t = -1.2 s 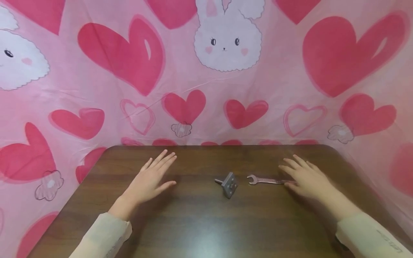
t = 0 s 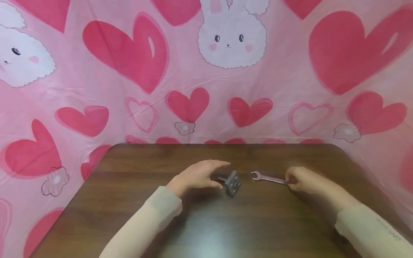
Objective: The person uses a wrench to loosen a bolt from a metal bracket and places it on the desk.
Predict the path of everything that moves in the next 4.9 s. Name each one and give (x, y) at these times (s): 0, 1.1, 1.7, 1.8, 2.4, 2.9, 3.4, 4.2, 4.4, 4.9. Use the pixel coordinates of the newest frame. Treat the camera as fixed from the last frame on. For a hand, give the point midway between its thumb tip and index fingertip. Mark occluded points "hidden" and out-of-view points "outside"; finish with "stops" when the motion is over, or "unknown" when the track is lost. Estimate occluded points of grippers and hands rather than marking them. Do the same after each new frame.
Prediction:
silver combination wrench: (281, 181) (280, 183) (276, 185) (274, 186) (258, 189) (245, 183) (238, 183) (241, 179) (241, 180) (235, 183)
gray square metal bracket with bolt: (233, 183) (233, 184) (223, 192) (220, 191) (214, 181) (207, 168) (205, 164) (210, 177) (211, 192) (208, 202)
left hand: (226, 177) (235, 185) (225, 193) (223, 193) (215, 184) (208, 170) (206, 166) (210, 180) (213, 195) (210, 206)
right hand: (290, 187) (287, 188) (281, 190) (278, 190) (261, 193) (247, 188) (239, 188) (241, 183) (243, 183) (238, 184)

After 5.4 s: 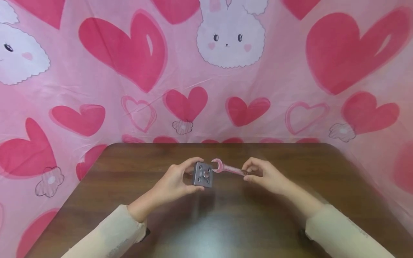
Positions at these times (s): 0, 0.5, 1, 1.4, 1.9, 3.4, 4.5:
silver combination wrench: (243, 173) (236, 175) (234, 179) (236, 176) (233, 177) (228, 170) (233, 175)
gray square metal bracket with bolt: (203, 175) (203, 162) (204, 167) (204, 182) (203, 199) (198, 152) (202, 187)
left hand: (204, 177) (204, 165) (203, 170) (204, 187) (204, 203) (198, 155) (203, 189)
right hand: (244, 176) (238, 181) (235, 184) (238, 181) (235, 182) (228, 175) (233, 179)

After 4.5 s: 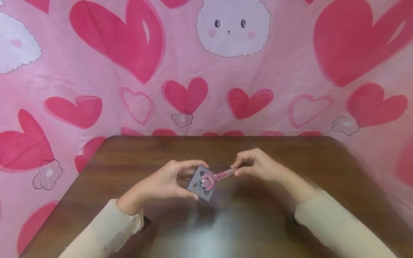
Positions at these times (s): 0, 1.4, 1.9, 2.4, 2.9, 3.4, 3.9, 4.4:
silver combination wrench: (234, 171) (233, 169) (227, 164) (223, 168) (231, 173) (235, 180) (243, 172) (240, 168)
gray square metal bracket with bolt: (202, 183) (198, 154) (194, 146) (195, 147) (201, 165) (206, 196) (208, 183) (206, 156)
left hand: (203, 186) (198, 156) (194, 148) (195, 150) (200, 168) (207, 198) (209, 186) (206, 158)
right hand: (234, 175) (234, 174) (228, 170) (222, 172) (231, 177) (236, 184) (245, 175) (240, 172)

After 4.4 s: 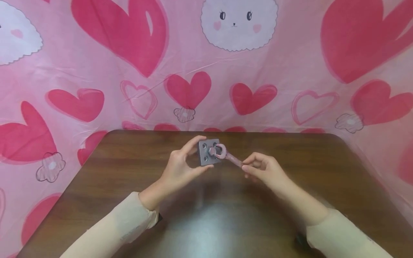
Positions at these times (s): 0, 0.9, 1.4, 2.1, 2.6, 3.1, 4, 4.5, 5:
silver combination wrench: (243, 165) (231, 168) (236, 177) (249, 172) (244, 168) (234, 167) (235, 169) (240, 171) (245, 168)
gray square metal bracket with bolt: (209, 152) (206, 152) (206, 182) (207, 177) (204, 152) (206, 145) (208, 157) (211, 180) (215, 185)
left hand: (209, 154) (205, 154) (206, 184) (206, 180) (203, 154) (205, 147) (207, 160) (212, 183) (217, 187)
right hand: (243, 168) (231, 173) (236, 180) (251, 174) (244, 172) (233, 172) (234, 172) (241, 175) (246, 172)

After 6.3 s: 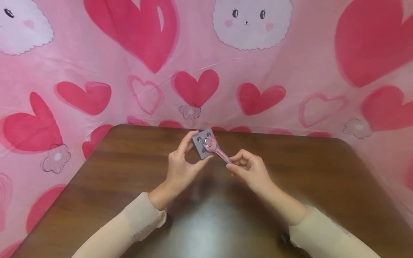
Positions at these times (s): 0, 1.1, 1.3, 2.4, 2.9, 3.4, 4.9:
silver combination wrench: (229, 162) (235, 171) (241, 165) (228, 162) (230, 164) (235, 166) (235, 156)
gray square metal bracket with bolt: (205, 143) (210, 186) (208, 177) (205, 144) (206, 154) (209, 169) (208, 140)
left hand: (204, 146) (211, 188) (209, 180) (206, 146) (205, 157) (209, 173) (208, 142)
right hand: (228, 166) (235, 177) (240, 170) (227, 166) (228, 168) (232, 169) (234, 160)

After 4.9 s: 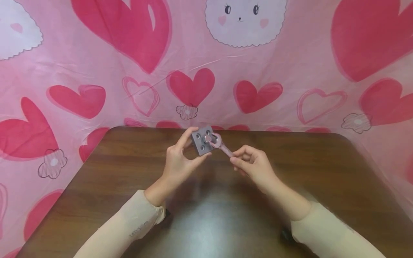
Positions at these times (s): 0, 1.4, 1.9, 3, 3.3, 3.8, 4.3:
silver combination wrench: (232, 156) (231, 163) (233, 167) (247, 162) (251, 158) (257, 163) (253, 168)
gray square metal bracket with bolt: (204, 140) (208, 158) (209, 175) (204, 169) (204, 168) (206, 170) (210, 171)
left hand: (204, 142) (208, 161) (210, 178) (205, 171) (205, 170) (207, 172) (209, 173)
right hand: (231, 160) (230, 167) (232, 171) (244, 166) (246, 160) (250, 166) (245, 172)

